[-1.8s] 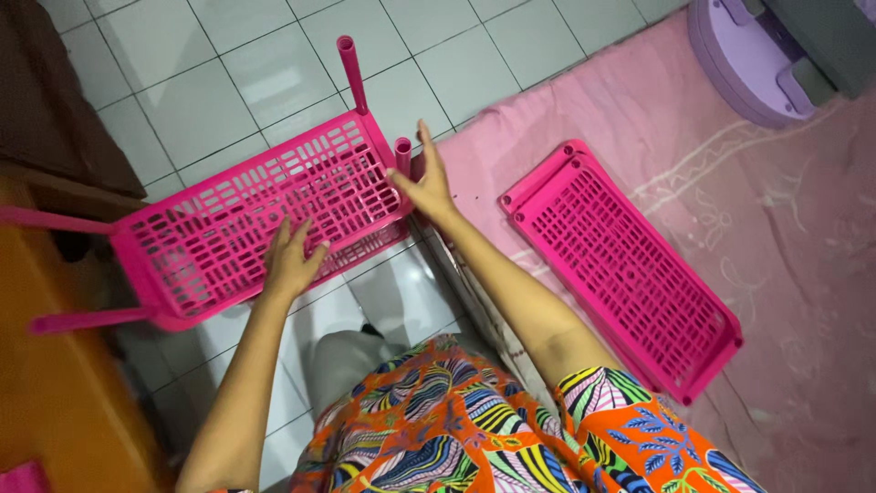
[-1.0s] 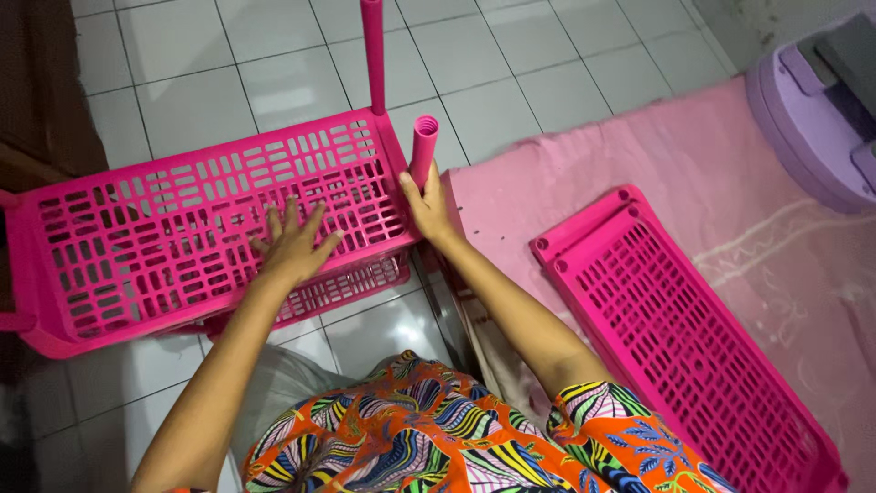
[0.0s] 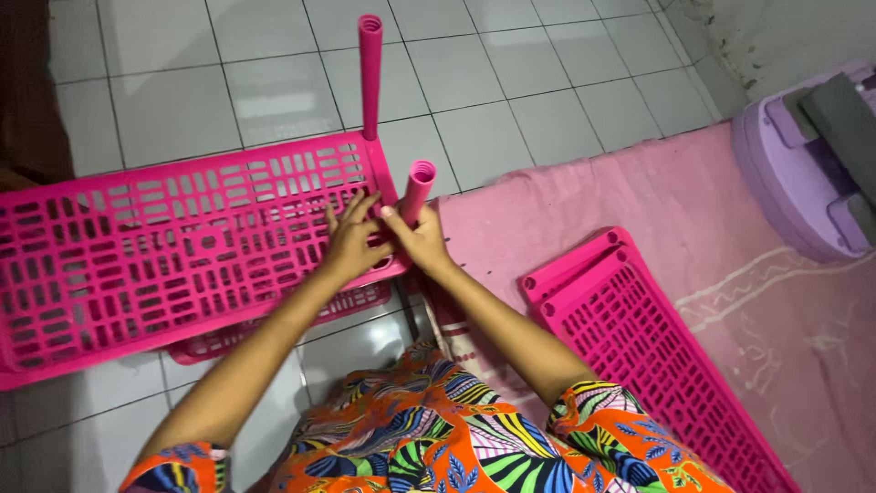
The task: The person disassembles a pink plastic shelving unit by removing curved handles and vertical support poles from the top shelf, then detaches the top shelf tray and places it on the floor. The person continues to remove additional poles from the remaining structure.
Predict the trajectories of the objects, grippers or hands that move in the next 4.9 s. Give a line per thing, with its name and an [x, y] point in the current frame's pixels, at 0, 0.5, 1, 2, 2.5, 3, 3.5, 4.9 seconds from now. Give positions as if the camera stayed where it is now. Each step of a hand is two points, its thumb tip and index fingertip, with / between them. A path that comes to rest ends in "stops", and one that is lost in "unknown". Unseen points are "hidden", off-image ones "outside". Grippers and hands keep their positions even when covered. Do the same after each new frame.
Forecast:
pink plastic pole: [413, 199] [421, 186] [403, 207] [397, 209] [413, 199] [216, 133] [340, 100] [342, 102]
pink plastic pole: [370, 78] [370, 78] [370, 78] [370, 78] [370, 78] [370, 78] [371, 102] [386, 108]
left hand: [393, 248]/[390, 222] [398, 242]/[394, 222] [394, 249]/[375, 227] [393, 247]/[381, 211] [404, 236]/[393, 217] [291, 181]/[239, 160] [364, 168]/[358, 153] [367, 170]/[362, 159]
right hand: [387, 211]/[391, 220] [381, 190]/[393, 210] [367, 221]/[391, 227] [372, 210]/[383, 221] [371, 204]/[396, 215] [345, 135]/[399, 83] [350, 106]/[350, 123] [365, 101]/[370, 128]

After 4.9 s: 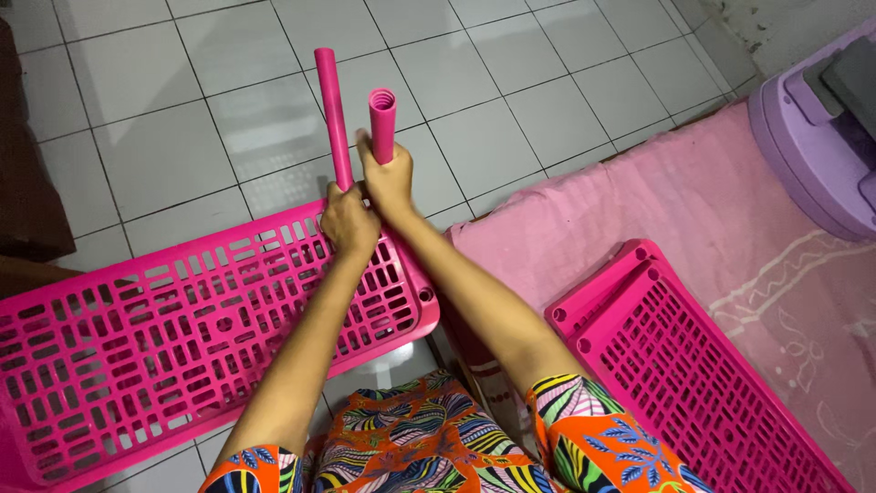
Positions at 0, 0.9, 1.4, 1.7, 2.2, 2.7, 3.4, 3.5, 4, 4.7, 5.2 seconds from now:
pink plastic pole: [334, 126] [339, 121] [335, 125] [331, 123] [330, 121] [316, 122] [114, 278] [58, 337] outside outside outside
pink plastic pole: [383, 134] [389, 136] [386, 136] [375, 134] [385, 132] [410, 104] [115, 343] [47, 419] outside outside outside
left hand: [370, 202]/[364, 191] [383, 201]/[372, 187] [360, 202]/[367, 190] [369, 202]/[368, 189] [367, 202]/[364, 188] [397, 211]/[358, 160] outside/[65, 394] outside outside outside outside
right hand: [360, 132]/[368, 159] [357, 150]/[374, 169] [370, 134]/[373, 161] [355, 143]/[362, 160] [364, 137]/[366, 156] [383, 119]/[386, 130] [36, 331]/[73, 211] outside outside outside outside

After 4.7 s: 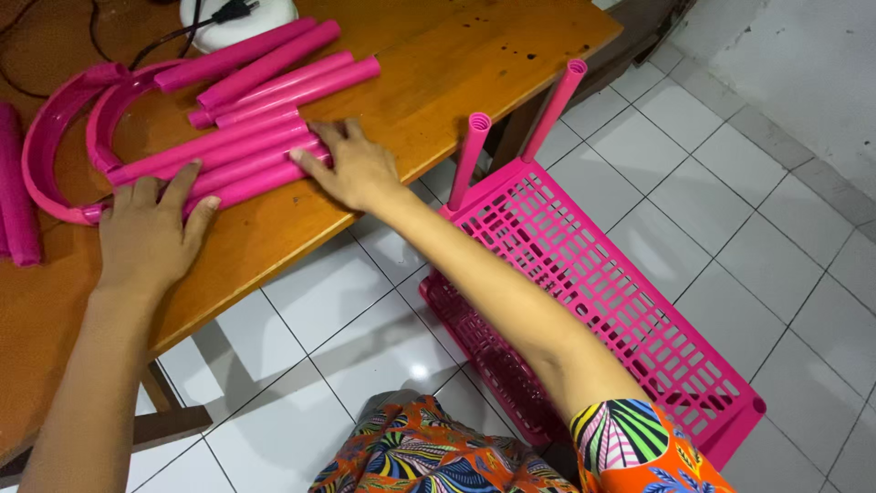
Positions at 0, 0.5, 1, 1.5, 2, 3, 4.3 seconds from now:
pink plastic pole: [239, 167] [228, 161] [230, 138] stops
pink plastic pole: [467, 162] [467, 162] [467, 162] [436, 143] [446, 167] [440, 171] [493, 174]
left hand: [214, 203]/[191, 164] [192, 192]/[161, 172] [361, 219]/[347, 174] [437, 225]/[414, 186] [441, 223]/[442, 205] [446, 229]/[442, 219] [457, 235]/[453, 221]
right hand: [300, 158]/[316, 126] [310, 172]/[290, 130] [452, 169]/[478, 129] [423, 211]/[448, 168] [430, 177]/[432, 164] [423, 177]/[429, 188] [463, 172]/[467, 186]

